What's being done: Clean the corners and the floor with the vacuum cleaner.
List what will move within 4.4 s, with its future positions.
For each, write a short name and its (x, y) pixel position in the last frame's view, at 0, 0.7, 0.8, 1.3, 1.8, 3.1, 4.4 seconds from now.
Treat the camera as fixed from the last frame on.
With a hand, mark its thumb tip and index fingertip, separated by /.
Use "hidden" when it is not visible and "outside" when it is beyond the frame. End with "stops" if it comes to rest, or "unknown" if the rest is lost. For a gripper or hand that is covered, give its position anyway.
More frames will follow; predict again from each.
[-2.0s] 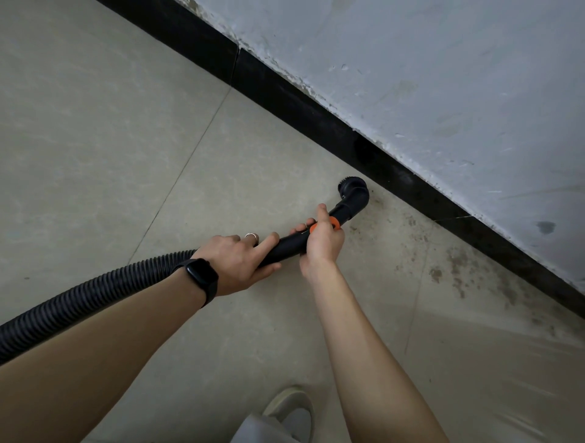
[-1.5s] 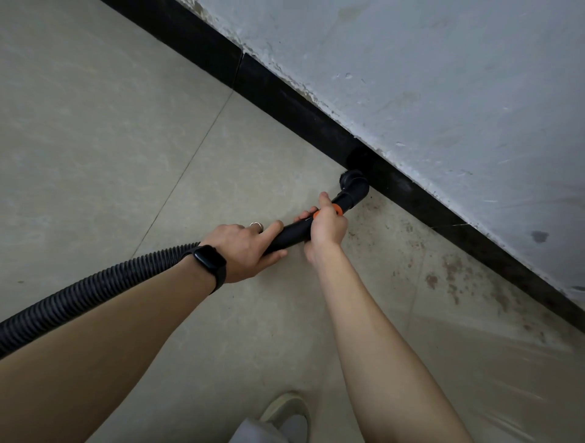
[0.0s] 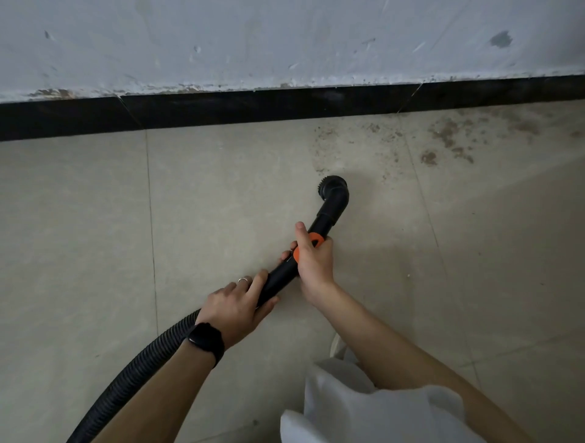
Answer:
black vacuum hose with brush nozzle: (281, 276) (280, 245) (281, 241) (282, 222) (275, 202) (304, 256) (307, 213)
left hand: (275, 296)/(261, 275) (276, 264)/(260, 248) (277, 259)/(261, 243) (278, 239)/(263, 220) (273, 219)/(257, 204) (298, 274)/(283, 257) (304, 232)/(290, 214)
right hand: (296, 223)/(302, 234) (290, 195)/(297, 206) (290, 192)/(298, 203) (289, 176)/(296, 187) (279, 156)/(286, 167) (319, 208)/(325, 218) (313, 170)/(320, 180)

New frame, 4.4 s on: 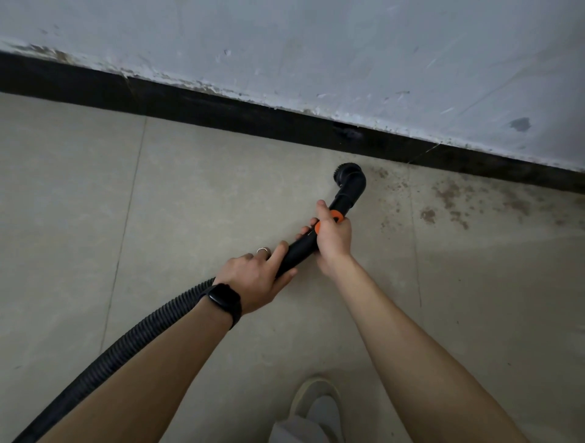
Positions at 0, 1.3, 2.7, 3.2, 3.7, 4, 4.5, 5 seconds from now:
black vacuum hose with brush nozzle: (301, 248) (278, 313) (302, 324) (296, 351) (267, 301) (303, 293) (313, 277) (281, 268)
left hand: (295, 271)/(282, 246) (265, 337)/(259, 306) (278, 339)/(292, 316) (267, 363)/(282, 341) (248, 320)/(253, 294) (282, 306)/(286, 284) (280, 301)/(292, 271) (262, 279)/(260, 256)
right hand: (316, 204)/(320, 215) (308, 268)/(307, 278) (353, 294)/(349, 300) (349, 324)/(342, 327) (321, 259)/(315, 267) (349, 253)/(341, 260) (352, 234)/(345, 243) (323, 223)/(312, 235)

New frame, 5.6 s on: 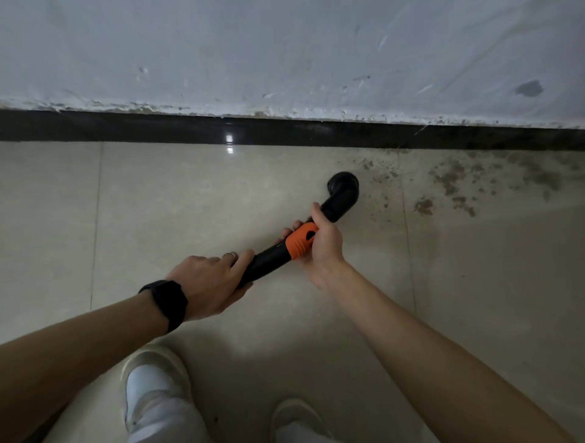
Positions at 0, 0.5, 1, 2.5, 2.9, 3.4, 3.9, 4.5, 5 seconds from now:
black vacuum hose with brush nozzle: (271, 259) (279, 236) (221, 230) (287, 267) (297, 244) (273, 227) (258, 267) (305, 268) (316, 251)
left hand: (252, 282)/(250, 253) (267, 259)/(263, 233) (207, 254)/(202, 234) (272, 287)/(274, 264) (282, 261)/(282, 240) (258, 246)/(261, 225) (241, 283)/(250, 259) (283, 281)/(290, 259) (294, 264)/(299, 245)
right hand: (308, 207)/(303, 218) (309, 177)/(308, 192) (256, 170)/(260, 185) (321, 219)/(324, 226) (326, 197)/(329, 203) (304, 179)/(308, 188) (308, 226)/(311, 235) (347, 230)/(345, 239) (348, 209)/(348, 217)

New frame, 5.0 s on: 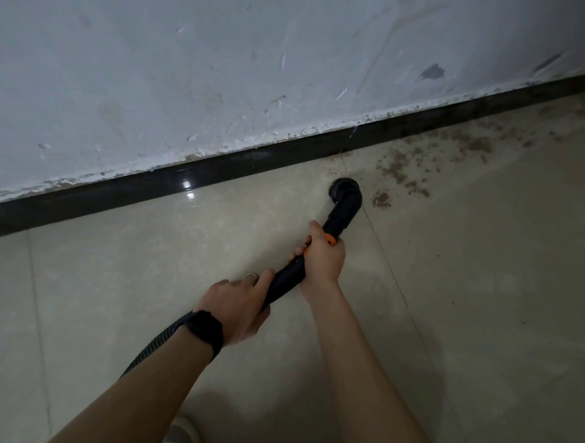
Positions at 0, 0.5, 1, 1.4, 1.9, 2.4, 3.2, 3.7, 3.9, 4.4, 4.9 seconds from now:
black vacuum hose with brush nozzle: (289, 276) (288, 258) (279, 250) (233, 266) (296, 305) (312, 288) (313, 262) (318, 243) (318, 238) (315, 233) (264, 249)
left hand: (270, 297)/(270, 275) (271, 279)/(269, 258) (263, 271)/(261, 248) (221, 289)/(220, 258) (274, 321)/(282, 296) (288, 307)/(293, 284) (292, 282)/(293, 262) (298, 262)/(296, 245) (298, 258)/(295, 241) (294, 254)/(291, 236) (247, 272)/(246, 246)
right hand: (308, 225)/(311, 232) (302, 206)/(306, 214) (293, 198)/(297, 205) (259, 208)/(268, 215) (333, 260)/(334, 269) (340, 243)/(341, 252) (329, 215)/(332, 222) (327, 197)/(330, 206) (326, 193)/(330, 203) (321, 189)/(325, 199) (279, 194)/(288, 205)

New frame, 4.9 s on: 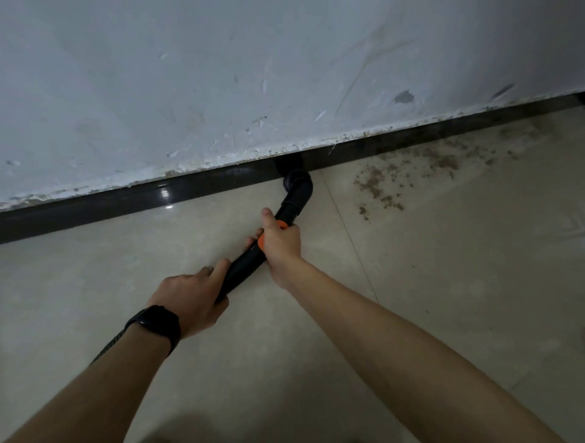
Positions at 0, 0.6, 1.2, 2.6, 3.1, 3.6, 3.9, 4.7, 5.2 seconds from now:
black vacuum hose with brush nozzle: (245, 264) (279, 325) (324, 326) (424, 338) (393, 296) (341, 300) (325, 294) (321, 261) (320, 243)
left hand: (228, 288)/(227, 262) (256, 349)/(262, 324) (302, 348)/(306, 322) (402, 342)/(412, 324) (378, 307)/(379, 288) (325, 316)/(326, 296) (309, 310)/(309, 291) (302, 278)/(299, 259) (301, 260)/(297, 243)
right hand: (261, 209)/(269, 220) (310, 275)/(308, 285) (351, 279)/(354, 289) (453, 316)/(457, 322) (414, 264)/(417, 269) (362, 265)/(368, 269) (345, 258)/(350, 260) (332, 223)/(336, 228) (327, 204)/(332, 208)

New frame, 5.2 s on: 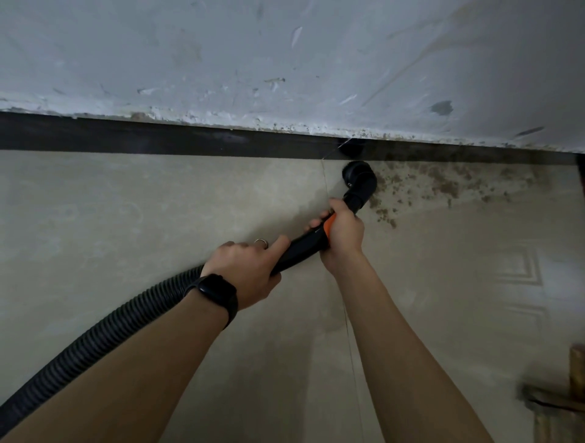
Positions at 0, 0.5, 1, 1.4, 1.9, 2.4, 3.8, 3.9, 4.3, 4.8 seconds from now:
black vacuum hose with brush nozzle: (304, 246) (253, 248) (260, 303) (320, 316) (326, 294) (326, 276) (253, 250) (227, 250) (151, 251) (315, 286)
left hand: (279, 261)/(279, 241) (230, 272)/(231, 248) (233, 326)/(244, 297) (295, 331)/(300, 312) (303, 311)/(306, 293) (302, 292)/(303, 276) (225, 275)/(229, 250) (197, 279)/(203, 249) (117, 282)/(123, 250) (289, 316)/(291, 285)
right hand: (322, 203)/(326, 209) (280, 201)/(283, 203) (301, 264)/(303, 269) (349, 281)/(351, 284) (348, 255)/(352, 261) (346, 238)/(349, 243) (277, 206)/(280, 208) (256, 205)/(260, 208) (187, 190)/(197, 212) (352, 250)/(349, 255)

